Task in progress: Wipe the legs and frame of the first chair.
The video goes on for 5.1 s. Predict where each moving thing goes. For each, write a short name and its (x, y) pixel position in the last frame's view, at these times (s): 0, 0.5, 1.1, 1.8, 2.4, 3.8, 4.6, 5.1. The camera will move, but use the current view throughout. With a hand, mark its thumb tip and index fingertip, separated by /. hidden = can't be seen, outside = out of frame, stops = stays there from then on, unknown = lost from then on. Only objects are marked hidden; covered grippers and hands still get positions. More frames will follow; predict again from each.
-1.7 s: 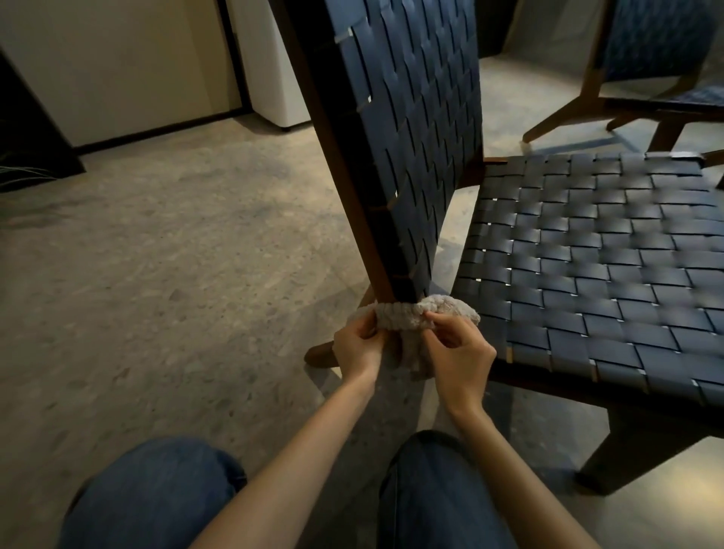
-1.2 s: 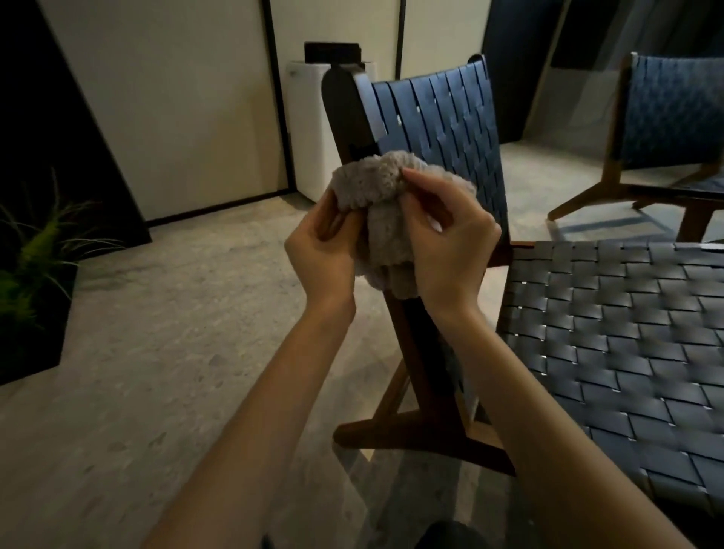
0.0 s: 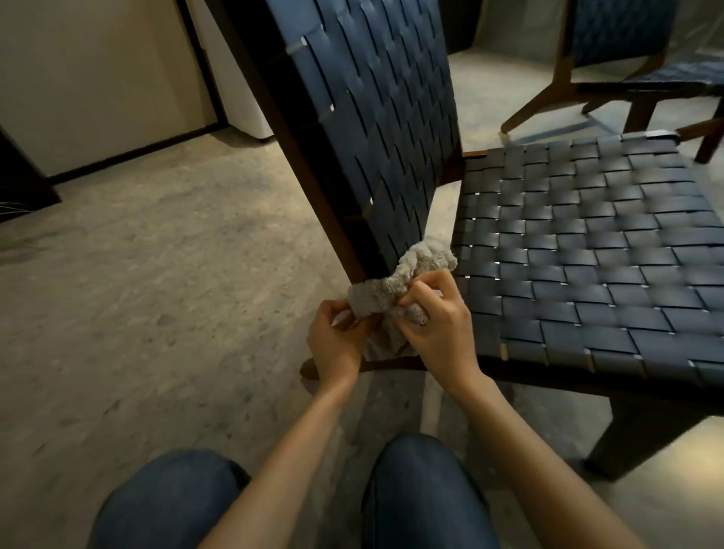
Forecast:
gray fluffy cleaning cloth: (393, 289) (439, 337) outside outside (701, 389) (485, 337) (716, 384) (581, 375)
left hand: (377, 315)/(358, 306) (430, 364)/(424, 350) outside outside (639, 388)/(682, 365) (444, 368)/(461, 329) (657, 402)/(709, 357) (533, 386)/(570, 359)
right hand: (395, 311)/(407, 304) (449, 355)/(454, 350) outside outside (677, 421)/(673, 407) (493, 371)/(493, 338) outside (572, 403)/(593, 393)

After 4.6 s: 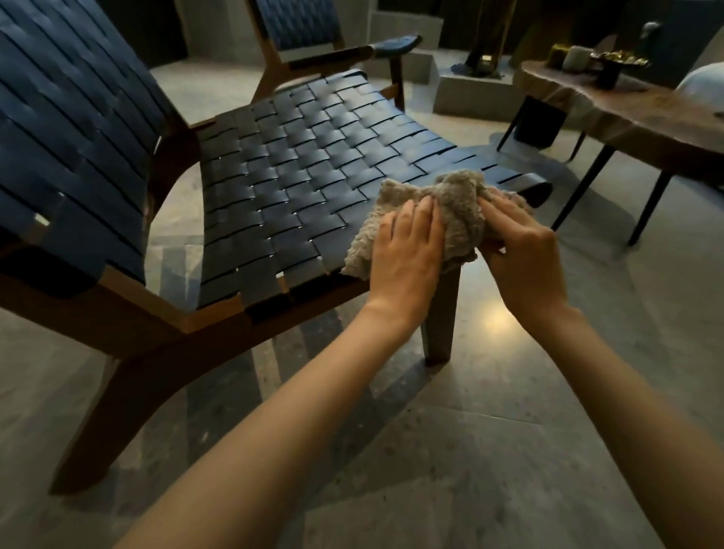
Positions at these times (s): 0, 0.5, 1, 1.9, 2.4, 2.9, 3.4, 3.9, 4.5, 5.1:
gray fluffy cleaning cloth: (450, 215) (361, 265) (346, 314) (149, 408) (88, 501) (66, 522) (105, 405) (139, 375) (97, 441) (97, 438)
left hand: (427, 257)/(435, 193) (331, 304)/(342, 252) (309, 360)/(296, 333) (101, 434)/(82, 420) (104, 437)/(106, 440) (59, 474)/(86, 457) (69, 350)/(57, 345) (117, 364)/(105, 341) (86, 443)/(80, 413) (94, 439)/(87, 415)
right hand: (474, 236)/(476, 191) (368, 298)/(378, 277) (359, 338)/(378, 305) (172, 434)/(176, 402) (127, 500)/(152, 453) (142, 485)/(128, 484) (177, 392)/(161, 390) (181, 393)/(220, 369) (114, 447)/(118, 425) (121, 446)/(122, 425)

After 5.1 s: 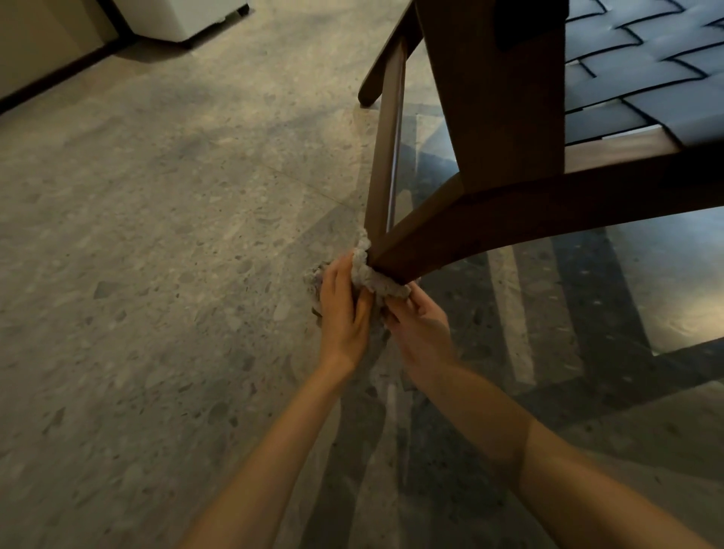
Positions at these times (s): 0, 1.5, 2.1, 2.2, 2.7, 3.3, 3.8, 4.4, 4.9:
gray fluffy cleaning cloth: (366, 278) outside outside outside outside outside outside outside outside
left hand: (371, 278)/(357, 254) outside outside outside outside outside outside outside outside
right hand: (386, 294)/(384, 275) outside outside outside outside outside outside outside outside

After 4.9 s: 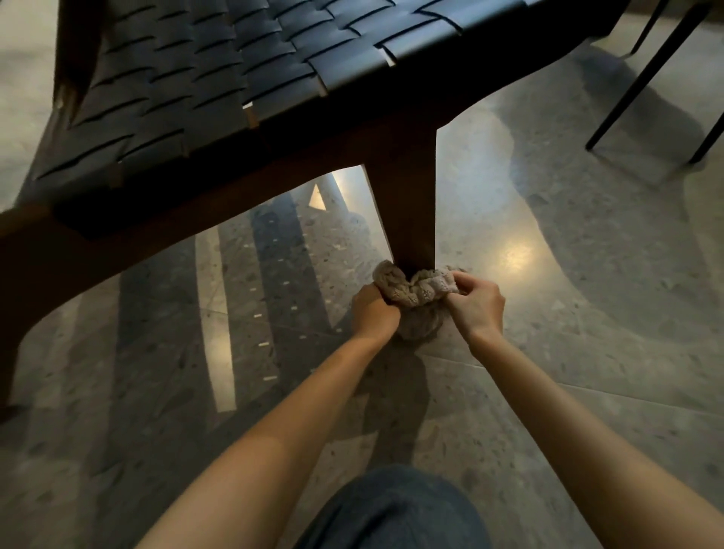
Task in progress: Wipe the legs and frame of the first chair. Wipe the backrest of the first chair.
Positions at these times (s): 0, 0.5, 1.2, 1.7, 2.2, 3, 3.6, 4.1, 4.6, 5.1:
gray fluffy cleaning cloth: (416, 294) (396, 311) hidden hidden hidden hidden hidden outside outside (276, 14)
right hand: (442, 289)/(439, 268) (416, 299)/(419, 283) unknown

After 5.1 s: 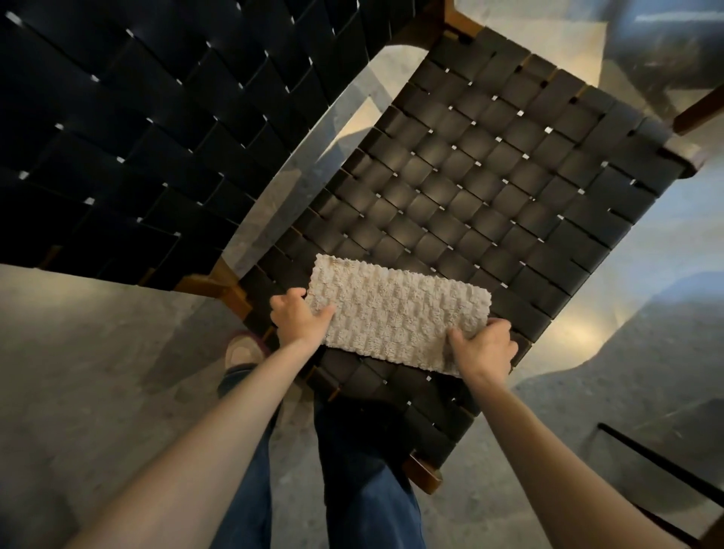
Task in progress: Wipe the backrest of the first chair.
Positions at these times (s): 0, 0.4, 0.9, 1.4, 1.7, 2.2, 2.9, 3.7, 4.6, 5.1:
gray fluffy cleaning cloth: (398, 314) (366, 301) (337, 295) (342, 290) (313, 250) hidden hidden outside outside (193, 235)
left hand: (332, 305)/(302, 292) (328, 309)/(307, 297) (298, 285)/(307, 299) (287, 282)/(316, 300) (246, 248)/(266, 236) unknown
right hand: (452, 326)/(486, 325) (401, 286)/(412, 269) (318, 307)/(329, 278) (343, 327)/(333, 274) (328, 287)/(311, 220) unknown

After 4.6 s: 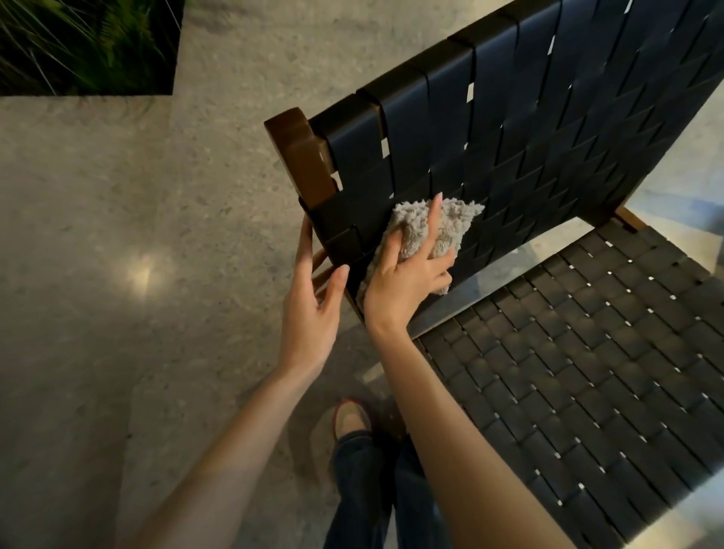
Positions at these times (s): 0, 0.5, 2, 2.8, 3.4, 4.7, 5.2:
gray fluffy cleaning cloth: (425, 232) (416, 308) (475, 216) (474, 252) (465, 243) (569, 60) (528, 110)
left hand: (345, 267)/(309, 223) (342, 269)/(313, 231) (397, 182)/(436, 114) (405, 172)/(437, 113) (405, 172)/(435, 112) (441, 135)/(463, 52) (441, 134)/(461, 54)
right hand: (399, 228)/(443, 198) (418, 309)/(439, 303) (449, 232)/(483, 205) (455, 253)/(487, 230) (462, 246)/(497, 216) (549, 74)/(574, 45) (502, 125)/(535, 100)

